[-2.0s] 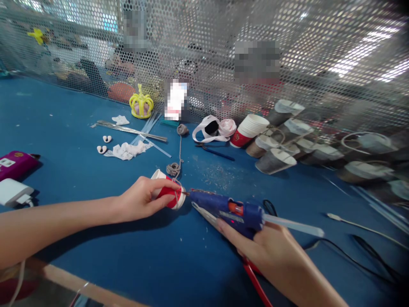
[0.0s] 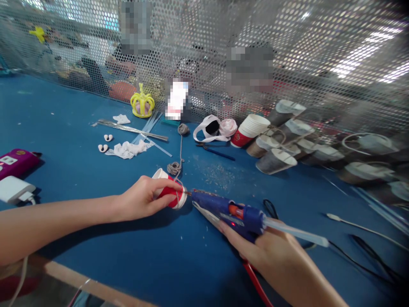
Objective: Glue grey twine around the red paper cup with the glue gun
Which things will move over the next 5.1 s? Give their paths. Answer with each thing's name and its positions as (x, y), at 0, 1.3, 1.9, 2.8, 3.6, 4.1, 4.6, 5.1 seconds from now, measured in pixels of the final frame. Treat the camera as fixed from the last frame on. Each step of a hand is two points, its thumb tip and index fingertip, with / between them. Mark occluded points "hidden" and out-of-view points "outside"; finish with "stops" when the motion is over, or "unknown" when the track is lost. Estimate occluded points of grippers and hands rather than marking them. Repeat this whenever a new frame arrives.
blue glue gun: (230, 213) (232, 221) (232, 222) (229, 224) (228, 224) (226, 226) (226, 224) (229, 222)
right hand: (228, 213)/(215, 223) (243, 230)/(221, 227) (260, 236)/(223, 227) (240, 228)/(222, 240) (235, 227)/(220, 240) (252, 222)/(225, 242) (254, 228)/(224, 240) (254, 237)/(221, 230)

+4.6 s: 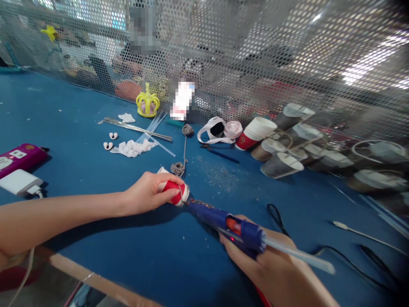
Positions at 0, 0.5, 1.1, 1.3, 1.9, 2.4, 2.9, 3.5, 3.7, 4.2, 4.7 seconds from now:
red paper cup: (174, 190) (175, 190) (175, 191) (174, 191) (174, 190) (175, 192) (178, 195) (177, 199) (174, 200) (176, 204) (177, 204)
blue glue gun: (230, 227) (232, 225) (233, 213) (230, 209) (249, 173) (233, 173) (239, 176) stops
left hand: (177, 191)/(183, 187) (176, 192)/(184, 189) (176, 194)/(184, 189) (175, 194)/(182, 188) (175, 197)/(185, 192) (174, 205)/(186, 200) (176, 214)/(187, 208) (177, 201)/(187, 193) (180, 198)/(185, 191) (179, 203)/(187, 198) (175, 208)/(184, 205)
right hand: (259, 232)/(227, 243) (258, 241)/(224, 233) (226, 216)/(219, 222) (220, 212)/(222, 224) (235, 179)/(236, 184) (227, 168)/(224, 180) (203, 165)/(175, 178) (203, 175)/(203, 181) (209, 173)/(207, 181) (205, 174)/(204, 185) (198, 179)/(199, 189)

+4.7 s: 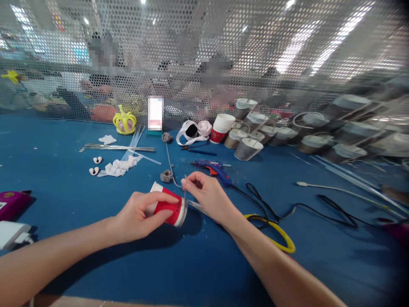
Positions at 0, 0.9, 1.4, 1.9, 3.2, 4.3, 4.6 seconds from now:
red paper cup: (169, 206) (160, 192) (160, 192) (160, 192) (159, 192) stops
left hand: (169, 211)/(175, 206) (164, 184)/(166, 182) (162, 185)/(165, 181) (163, 186)/(166, 182) (161, 184)/(165, 180) (163, 181)/(166, 176) (162, 182)/(168, 180)
right hand: (182, 179)/(186, 188) (183, 183)/(184, 187) (175, 192)/(174, 196) (175, 193)/(174, 197) (174, 192)/(172, 197) (175, 189)/(178, 191) (179, 183)/(177, 182)

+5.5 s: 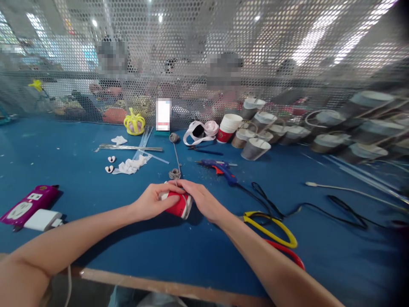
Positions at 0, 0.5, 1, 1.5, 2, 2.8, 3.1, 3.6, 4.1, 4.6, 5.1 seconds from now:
red paper cup: (178, 203) (170, 193) (173, 201) (170, 203) (168, 190) (168, 186) (167, 188) stops
blue glue gun: (220, 167) (220, 167) (220, 167) (220, 167) (220, 167) (212, 179) (209, 190) (209, 195) (211, 196) (210, 195) (209, 191)
left hand: (179, 198)/(185, 195) (172, 184)/(176, 183) (176, 195)/(184, 193) (175, 193)/(179, 194) (169, 184)/(174, 184) (168, 178)/(172, 181) (168, 178)/(172, 181) (168, 178)/(173, 181) (170, 182)/(174, 183) stops
right hand: (182, 181)/(167, 182) (179, 188)/(173, 183) (179, 198)/(176, 191) (176, 192)/(174, 185) (223, 166)/(223, 168) (204, 189)/(202, 192) (201, 198)/(209, 206) (204, 201)/(206, 206) (206, 201)/(205, 204) (206, 202)/(210, 208) (205, 198)/(205, 203)

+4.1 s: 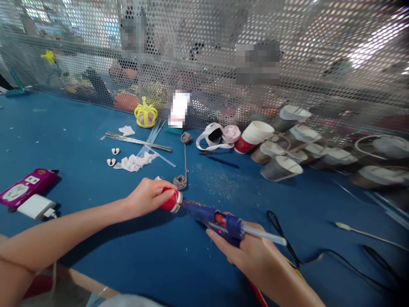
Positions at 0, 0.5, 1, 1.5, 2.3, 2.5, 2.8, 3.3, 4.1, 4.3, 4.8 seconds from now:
blue glue gun: (217, 221) (216, 220) (216, 214) (217, 212) (215, 209) (220, 212) (217, 212) (219, 219) (216, 223) (215, 225) (214, 226)
left hand: (172, 191)/(176, 192) (172, 191)/(177, 192) (172, 193)/(176, 194) (170, 196)/(177, 196) (170, 201)/(177, 199) (170, 200)/(178, 198) (170, 200)/(177, 198) (171, 199)/(179, 199) (172, 196)/(179, 199) stops
right hand: (210, 225)/(208, 227) (210, 226)/(213, 234) (209, 221)/(209, 226) (209, 219)/(218, 233) (210, 218)/(227, 237) (211, 217)/(227, 238) (210, 218)/(223, 236) (211, 228)/(225, 251) (210, 228)/(211, 233) (211, 229)/(213, 236) (211, 230)/(213, 239)

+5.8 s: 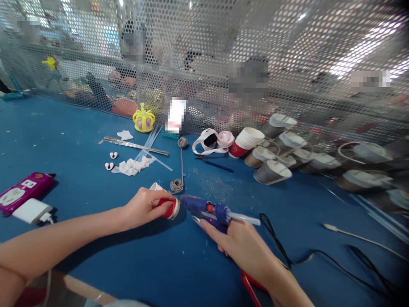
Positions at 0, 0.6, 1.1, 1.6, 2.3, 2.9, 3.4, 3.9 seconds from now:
red paper cup: (166, 204) (167, 204) (166, 203) (166, 204) (166, 200) (170, 202) (175, 210) (176, 209)
blue glue gun: (208, 211) (212, 217) (211, 224) (212, 219) (245, 184) (231, 182) (254, 197) (254, 197)
left hand: (167, 202)/(175, 201) (168, 201)/(176, 201) (168, 198)/(175, 200) (168, 201)/(176, 201) (168, 205)/(176, 202) (170, 213)/(181, 210) (175, 219)/(184, 217) (178, 199)/(184, 197)
right hand: (204, 218)/(212, 234) (205, 220)/(207, 230) (205, 231)/(209, 240) (205, 223)/(206, 229) (235, 194)/(239, 197) (222, 185)/(220, 200) (183, 193)/(179, 194) (197, 183)/(196, 189)

